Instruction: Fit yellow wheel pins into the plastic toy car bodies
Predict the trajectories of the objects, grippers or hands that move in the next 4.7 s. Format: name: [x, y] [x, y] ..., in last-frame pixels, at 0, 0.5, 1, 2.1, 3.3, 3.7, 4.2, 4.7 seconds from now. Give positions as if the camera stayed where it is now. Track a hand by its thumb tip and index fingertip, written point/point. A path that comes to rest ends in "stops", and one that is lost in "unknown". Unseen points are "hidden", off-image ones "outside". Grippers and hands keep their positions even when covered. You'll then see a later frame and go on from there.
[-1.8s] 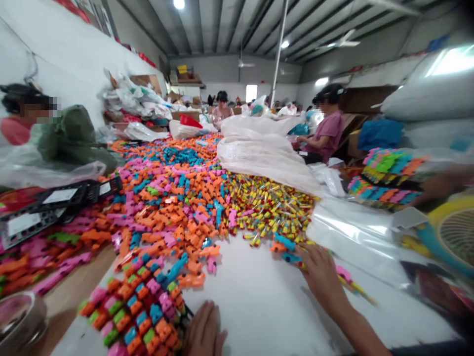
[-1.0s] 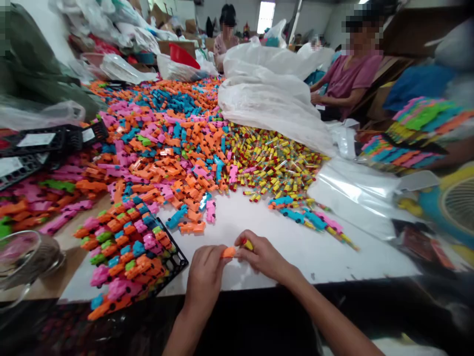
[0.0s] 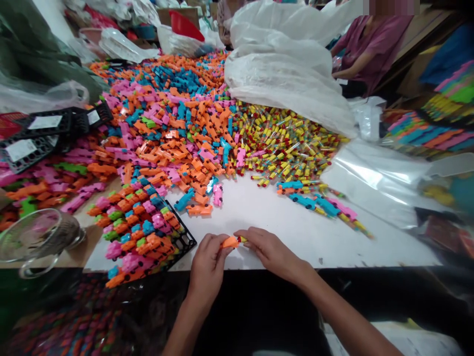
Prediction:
orange toy car: [230, 242] [234, 251] [289, 195] [313, 206] stops
pink toy car: [218, 195] [218, 195] [217, 189] [234, 225] [246, 253] [246, 251] [289, 197] [288, 194]
orange toy car: [199, 210] [199, 210] [199, 210] [199, 210] [199, 210] [199, 210] [199, 210] [227, 217]
yellow pin with red cap: hidden hidden hidden [253, 208] [256, 250] hidden hidden hidden
yellow pin with red cap: hidden hidden hidden hidden [255, 193] [255, 193] [255, 193] [253, 208]
left hand: [228, 245]/[232, 240] [232, 248]/[235, 250] [231, 206]/[227, 192] [232, 229]/[236, 223] [244, 256]/[245, 259] [246, 256]/[245, 260] [220, 224]/[217, 211] [219, 222]/[224, 214]
right hand: [247, 244]/[235, 237] [236, 261]/[243, 256] [291, 197]/[289, 186] [256, 210]/[250, 209] [252, 256]/[254, 253] [250, 257]/[255, 254] [291, 198]/[290, 187] [256, 210]/[252, 211]

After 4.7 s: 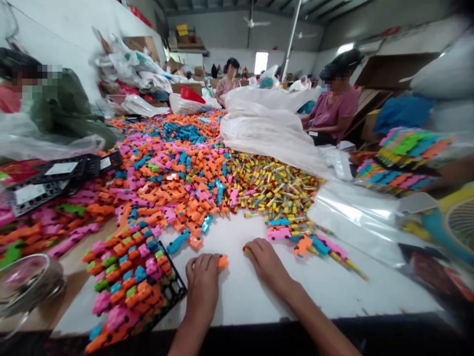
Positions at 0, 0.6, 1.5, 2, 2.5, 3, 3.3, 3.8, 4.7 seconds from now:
orange toy car: [221, 261] [234, 281] [234, 291] [234, 292] [245, 302] [270, 248] stops
orange toy car: hidden hidden [196, 245] [196, 245] [196, 245] [196, 245] [201, 253] [210, 265] [228, 289]
yellow pin with red cap: [247, 250] [247, 276] [244, 286] [242, 290] hidden hidden hidden [288, 260] [288, 260]
yellow pin with red cap: hidden hidden hidden hidden hidden hidden [232, 227] [234, 271] [241, 286]
left hand: [214, 266]/[219, 257] [231, 286]/[234, 276] [231, 292]/[237, 290] [231, 293]/[236, 293] [238, 291]/[244, 301] [221, 274]/[219, 256] [213, 275]/[215, 257] [224, 285]/[232, 268] [229, 292]/[234, 287]
right hand: [251, 252]/[247, 252] [246, 281]/[243, 277] [248, 285]/[238, 289] [249, 293]/[237, 295] [253, 302]/[257, 303] [255, 221]/[249, 218] [240, 229]/[236, 230] [227, 282]/[229, 277] [242, 290]/[234, 287]

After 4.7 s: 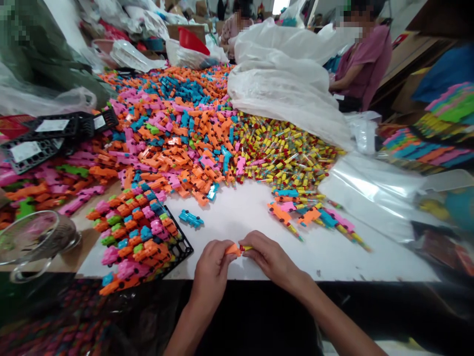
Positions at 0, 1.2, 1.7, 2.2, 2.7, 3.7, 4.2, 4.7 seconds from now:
orange toy car: [233, 250] hidden hidden [289, 240] stops
blue toy car: [191, 219] [209, 223] [219, 232] [220, 238] [215, 242] [222, 242] [236, 261] [232, 257]
yellow pin with red cap: [246, 248] hidden [310, 253] stops
yellow pin with red cap: hidden hidden [229, 222] [230, 222] [230, 218] [240, 256] [252, 256] [245, 255]
yellow pin with red cap: hidden hidden [236, 206] hidden hidden [246, 258] [257, 255] [257, 263]
left hand: [233, 252]/[237, 248] [227, 239]/[225, 224] [220, 239]/[219, 224] [219, 242]/[219, 229] [212, 240]/[215, 235] [224, 240]/[228, 234] [236, 267]/[240, 256] [232, 260]/[235, 256]
right hand: [245, 251]/[238, 248] [230, 185]/[231, 175] [247, 208]/[236, 200] [235, 223]/[231, 216] [234, 220]/[230, 221] [225, 262]/[225, 260] [242, 263]/[241, 265] [244, 261]/[237, 256]

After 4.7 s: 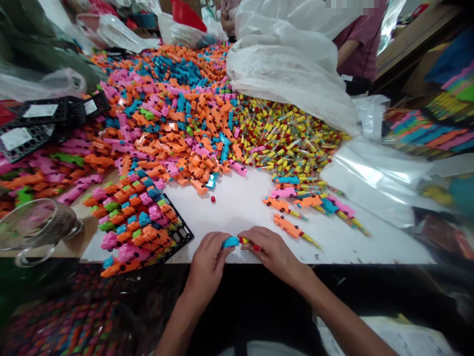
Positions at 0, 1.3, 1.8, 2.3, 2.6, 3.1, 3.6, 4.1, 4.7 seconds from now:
orange toy car: [288, 226] [288, 226] [288, 226] [288, 226] [288, 226] [288, 226] [288, 226] [276, 209] [282, 207]
blue toy car: [231, 242] [273, 203] [277, 188] [277, 188] [277, 188] [277, 188] [277, 188] [273, 188] [280, 188]
pink toy car: [238, 169] [238, 169] [238, 173] [228, 236] [232, 237] [235, 246] [237, 256] [275, 173] [275, 173]
yellow pin with red cap: [256, 247] hidden [247, 180] [253, 228] [248, 232] [242, 245] hidden hidden hidden
left hand: [230, 245]/[234, 241] [225, 213]/[220, 195] [219, 219]/[220, 201] [230, 240]/[233, 234] [233, 240]/[237, 235] [234, 246]/[237, 245] [243, 249]/[243, 252] [227, 235]/[227, 216] [228, 223]/[221, 203]
right hand: [243, 246]/[236, 242] [282, 213]/[279, 199] [244, 179]/[239, 172] [247, 230]/[245, 232] [246, 235]/[241, 232] [248, 246]/[238, 248] [242, 260]/[250, 257] [275, 214]/[276, 193] [224, 168]/[234, 151]

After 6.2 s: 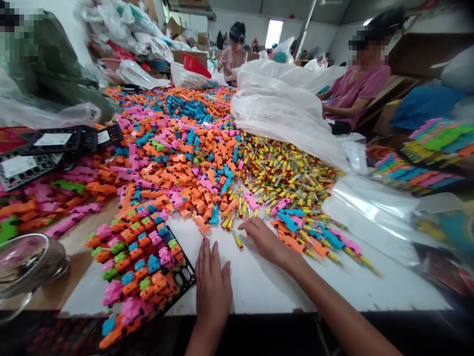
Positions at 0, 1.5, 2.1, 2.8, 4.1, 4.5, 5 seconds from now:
orange toy car: [201, 224] [236, 250] [235, 281] [250, 303] [255, 233] stops
blue toy car: [215, 215] [215, 215] [215, 215] [215, 215] [215, 215] [224, 223] [234, 259]
bunch of yellow pins: [236, 227] [259, 258] [267, 278] [269, 296] [248, 215] [256, 216] [256, 274]
left hand: [225, 262]/[217, 242] [236, 255]/[233, 242] [238, 283]/[236, 273] [251, 304]/[254, 299] [224, 229]/[221, 222] [227, 230]/[223, 221] [241, 261]/[236, 252]
right hand: [249, 235]/[238, 234] [247, 262]/[243, 248] [257, 283]/[255, 277] [261, 314]/[264, 308] [248, 216]/[248, 214] [252, 219]/[253, 218] [245, 277]/[243, 264]

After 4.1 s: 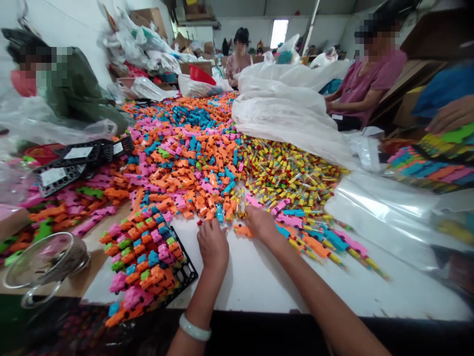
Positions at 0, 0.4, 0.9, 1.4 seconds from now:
blue toy car: [220, 213] [224, 223] [229, 257] [246, 275]
bunch of yellow pins: [247, 215] [252, 215] [249, 270] [268, 266]
left hand: [223, 228]/[220, 222] [225, 229]/[222, 221] [234, 257]/[232, 250] [248, 275]/[249, 269]
right hand: [246, 216]/[247, 214] [248, 219]/[249, 218] [239, 273]/[237, 261] [257, 272]/[257, 261]

